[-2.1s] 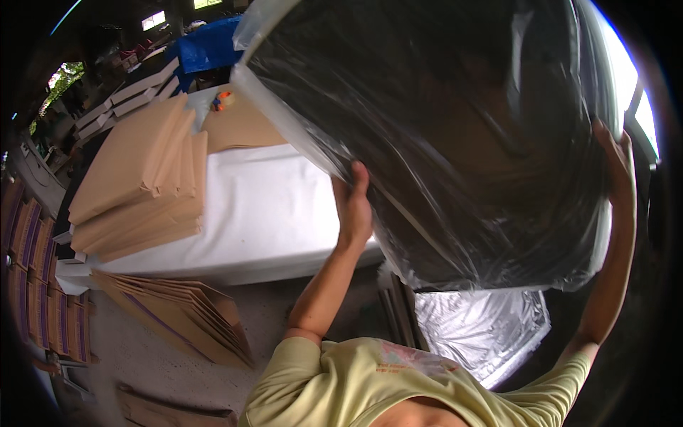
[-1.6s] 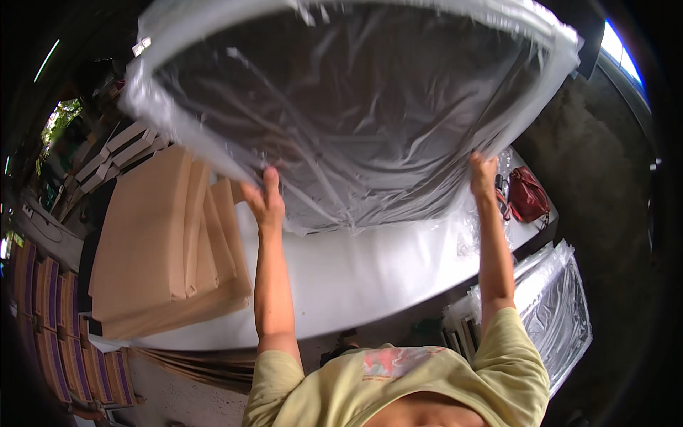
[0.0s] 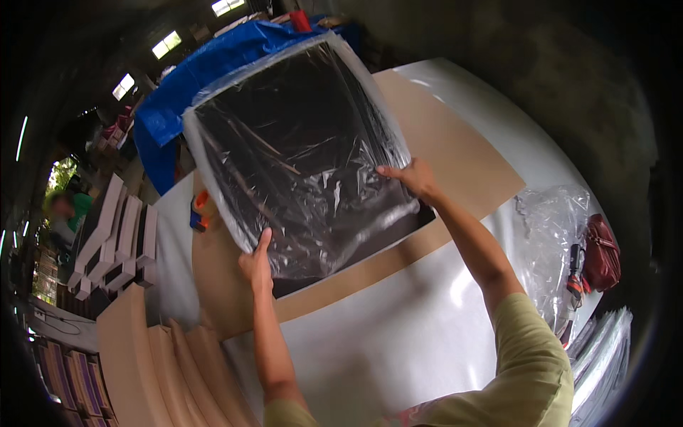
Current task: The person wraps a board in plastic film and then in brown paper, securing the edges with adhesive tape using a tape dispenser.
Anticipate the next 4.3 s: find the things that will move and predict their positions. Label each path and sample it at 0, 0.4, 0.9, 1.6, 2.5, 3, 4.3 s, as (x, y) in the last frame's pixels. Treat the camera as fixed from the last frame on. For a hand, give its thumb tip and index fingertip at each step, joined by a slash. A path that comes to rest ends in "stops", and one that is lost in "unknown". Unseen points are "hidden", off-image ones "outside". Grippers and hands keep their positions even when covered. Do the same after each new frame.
black board pack in plastic film: (304, 160) (321, 205) (333, 356) stops
black board pack in plastic film: (606, 368) (606, 368) (606, 368) (565, 412) (576, 397) (588, 376) (600, 334)
left hand: (265, 236)/(259, 245) (282, 238)/(278, 257) (317, 283)/(290, 265) (559, 409)/(555, 379) (577, 411)/(574, 382) unknown
right hand: (380, 176)/(402, 178) (382, 190)/(395, 191) (493, 274)/(495, 248) unknown

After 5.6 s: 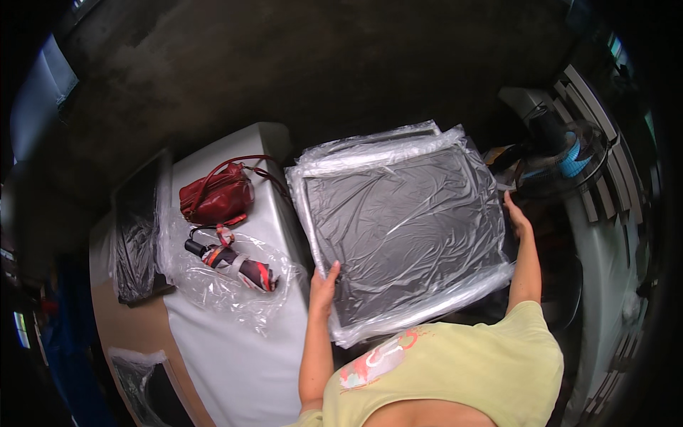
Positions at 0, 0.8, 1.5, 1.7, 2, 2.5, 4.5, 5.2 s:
black board pack in plastic film: (406, 235) (402, 225) (380, 222) (381, 228) (372, 228) (347, 161) hidden hidden
left hand: (339, 260)/(335, 257) (337, 256)/(318, 272) (341, 284)/(320, 290) (341, 293)/(316, 295) (364, 295)/(302, 296) (444, 267)/(430, 261) unknown
right hand: (505, 194)/(504, 204) (496, 195)/(493, 191) (477, 184)/(469, 181) (472, 188)/(462, 179) (454, 181)/(442, 180) (428, 153)/(418, 157) (540, 389)/(536, 393) outside

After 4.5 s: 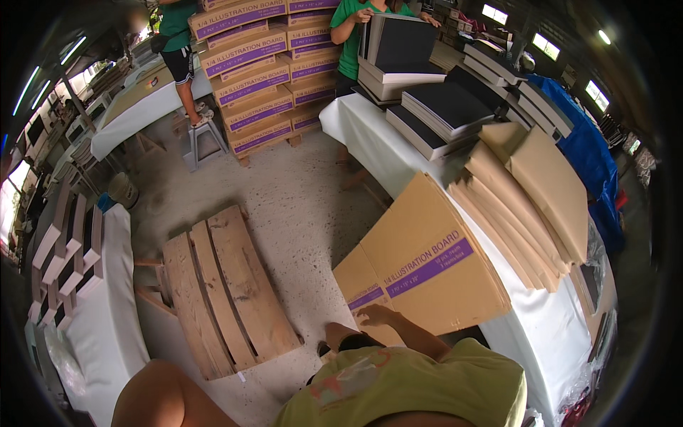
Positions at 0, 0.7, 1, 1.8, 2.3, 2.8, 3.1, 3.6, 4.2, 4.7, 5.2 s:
right hand: (363, 326)/(359, 316) (305, 173)/(305, 170) (308, 168)/(309, 167) unknown

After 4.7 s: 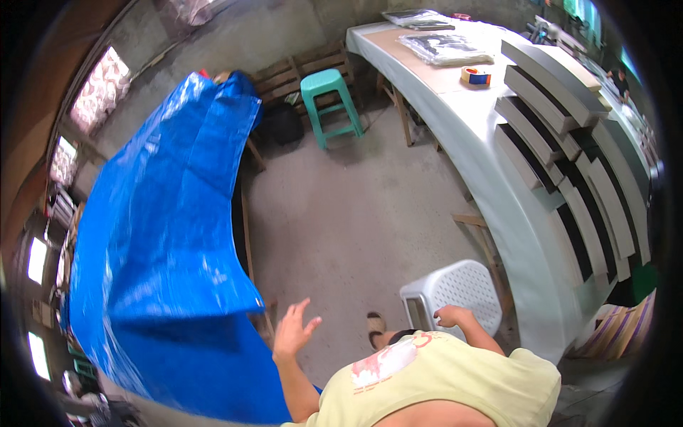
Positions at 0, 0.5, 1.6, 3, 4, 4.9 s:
black board pack in plastic film: (443, 48) (443, 48) (433, 36) (438, 6) stops
left hand: (320, 321)/(307, 302) (302, 206)/(296, 201) (407, 39)/(406, 45) (424, 4)/(428, 10) (401, 12)/(414, 16) (410, 24)/(413, 21)
right hand: (440, 323)/(434, 317) (395, 199)/(395, 195) (453, 69)/(463, 79) (453, 10)/(465, 12) (452, 27)/(465, 30) (441, 28)/(458, 33)

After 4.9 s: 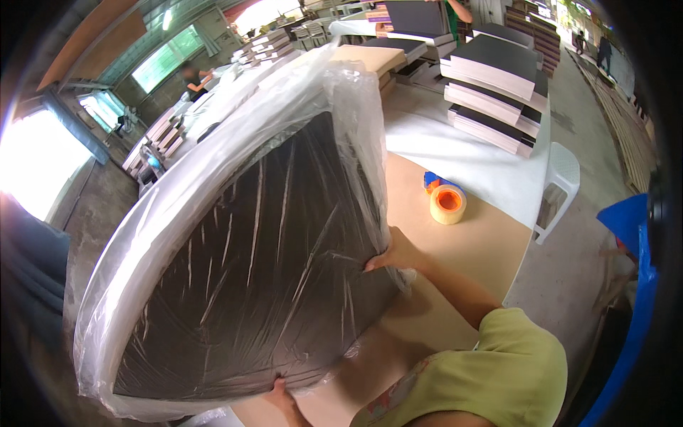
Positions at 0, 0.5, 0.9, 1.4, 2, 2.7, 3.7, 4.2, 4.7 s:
black board pack in plastic film: (256, 267) (327, 306) (332, 304) (333, 301) (334, 305) (334, 299) (331, 301) (336, 309) (336, 305)
large brown paper sheet: (411, 315) (411, 315) (411, 315) (281, 366) (290, 369) (302, 362) (281, 388) (271, 384) (279, 380)
left hand: (274, 382)/(243, 376) (295, 343)/(302, 352) (250, 404)/(238, 421) (233, 413)/(230, 414) (227, 405)/(226, 403) (245, 393)/(236, 390) outside (215, 426)/outside outside
right hand: (363, 266)/(362, 221) (359, 262)/(381, 258) (370, 259)/(390, 258) (370, 258)/(389, 257) (370, 262)/(390, 258) (371, 259)/(389, 250) (370, 261)/(386, 255) (370, 260)/(390, 250) (368, 260)/(386, 256)

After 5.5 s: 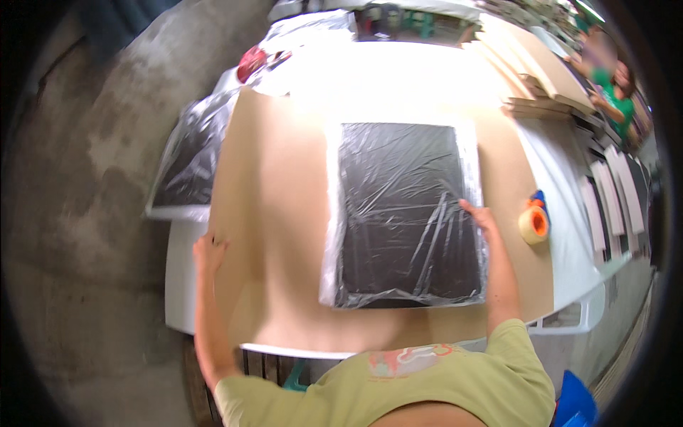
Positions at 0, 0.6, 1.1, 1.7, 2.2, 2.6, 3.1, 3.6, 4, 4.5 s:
black board pack in plastic film: (406, 211) (468, 212) (468, 210) (472, 198) (471, 195) (470, 208) (470, 208) (470, 208) (470, 208) hidden
large brown paper sheet: (347, 219) (412, 226) (411, 222) (411, 217) (406, 216) (414, 209) (422, 205) (429, 202) (427, 213) (416, 219)
orange and blue tape dispenser: (535, 221) (535, 221) (535, 221) (535, 221) (535, 221) (535, 221) (557, 237) (573, 245) stops
left hand: (224, 244)/(215, 233) (456, 242)/(450, 212) (458, 243)/(451, 216) (347, 239)/(339, 239) (363, 169)/(345, 154) (417, 255)/(410, 227) unknown
right hand: (460, 202)/(467, 210) (456, 201)/(468, 212) (456, 197)/(468, 213) (459, 207)/(481, 204) (459, 212)/(483, 208) (471, 215)/(494, 202) (563, 243)/(571, 237) (538, 250)/(542, 250) (556, 249)/(557, 248) (399, 268)/(407, 274)

